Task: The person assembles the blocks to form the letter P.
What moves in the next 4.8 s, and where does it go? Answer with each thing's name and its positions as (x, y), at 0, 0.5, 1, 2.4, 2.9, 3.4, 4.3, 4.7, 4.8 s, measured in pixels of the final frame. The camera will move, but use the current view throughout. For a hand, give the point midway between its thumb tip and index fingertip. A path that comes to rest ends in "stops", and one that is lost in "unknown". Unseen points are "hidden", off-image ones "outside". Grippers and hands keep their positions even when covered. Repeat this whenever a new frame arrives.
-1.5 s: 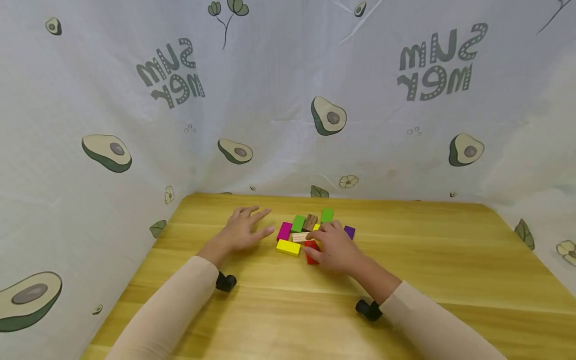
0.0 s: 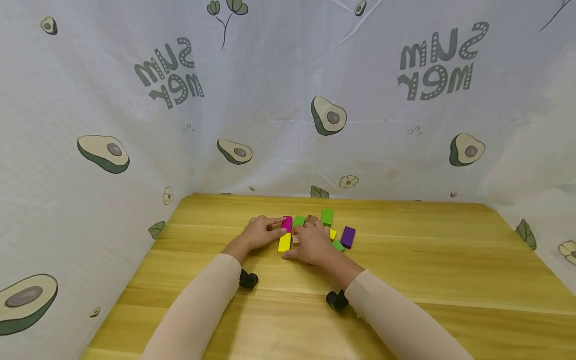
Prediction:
magenta block: (287, 224) (287, 225) (287, 225) (287, 215) stops
yellow block: (285, 242) (285, 242) (284, 242) (284, 232) stops
light wooden block: (296, 240) (296, 240) (296, 240) (291, 253) (281, 251) (281, 250) stops
right hand: (297, 247) (296, 247) (297, 246) (303, 258) (294, 255) (293, 251) (332, 250) (347, 262) (346, 262)

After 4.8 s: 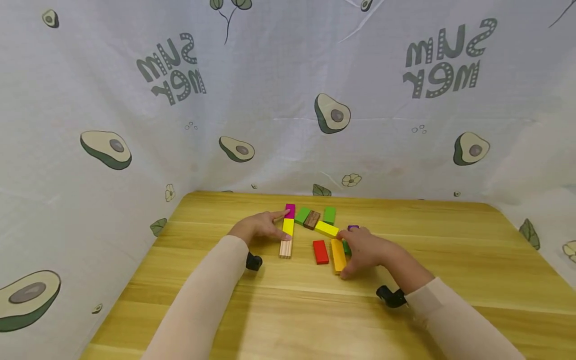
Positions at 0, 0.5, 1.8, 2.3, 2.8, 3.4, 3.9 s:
long orange block: (338, 256) (288, 273) (282, 271) stops
red block: (320, 252) (320, 252) (320, 252) (320, 252) (320, 252) (303, 288) (280, 300)
right hand: (349, 261) (299, 276) (291, 273) (292, 275) (334, 257) (311, 295) (287, 304)

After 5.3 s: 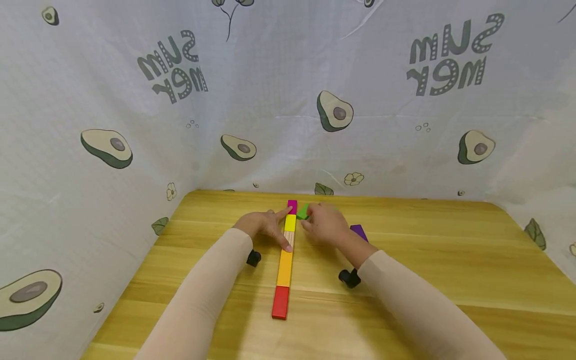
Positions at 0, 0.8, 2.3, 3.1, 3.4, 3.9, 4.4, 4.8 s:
green block: (303, 211) (310, 211) (306, 199) stops
dark brown wooden block: (313, 219) (313, 219) (311, 219) (331, 194) (328, 199) stops
right hand: (315, 223) (327, 212) (323, 209) (346, 197) (344, 199) (341, 199) (342, 196) (350, 206)

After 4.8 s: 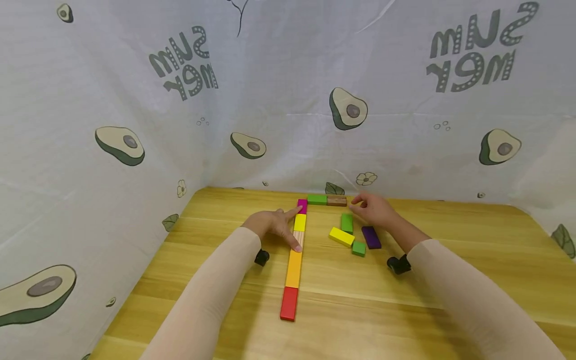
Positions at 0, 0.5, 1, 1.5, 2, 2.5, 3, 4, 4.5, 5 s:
small green square block: (358, 248) (358, 247) (354, 245) (327, 219) (311, 228) stops
green block: (347, 223) (347, 223) (347, 223) hidden hidden hidden hidden (347, 222) (354, 213) (353, 211)
right hand: (362, 207) (370, 249) (369, 251) (342, 224) (326, 233) (323, 235) (324, 234) (355, 217) (367, 208) (366, 206)

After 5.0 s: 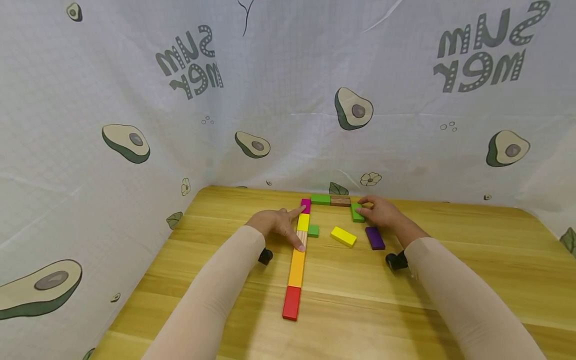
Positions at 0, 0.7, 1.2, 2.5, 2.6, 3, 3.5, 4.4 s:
yellow block: (343, 236) (343, 236) (339, 234) (330, 232) stops
purple block: (374, 238) (374, 238) hidden hidden hidden hidden (375, 239) (356, 232)
right hand: (370, 206) (362, 216) (355, 241) (346, 236) (346, 236) (357, 229) (383, 239) (366, 236)

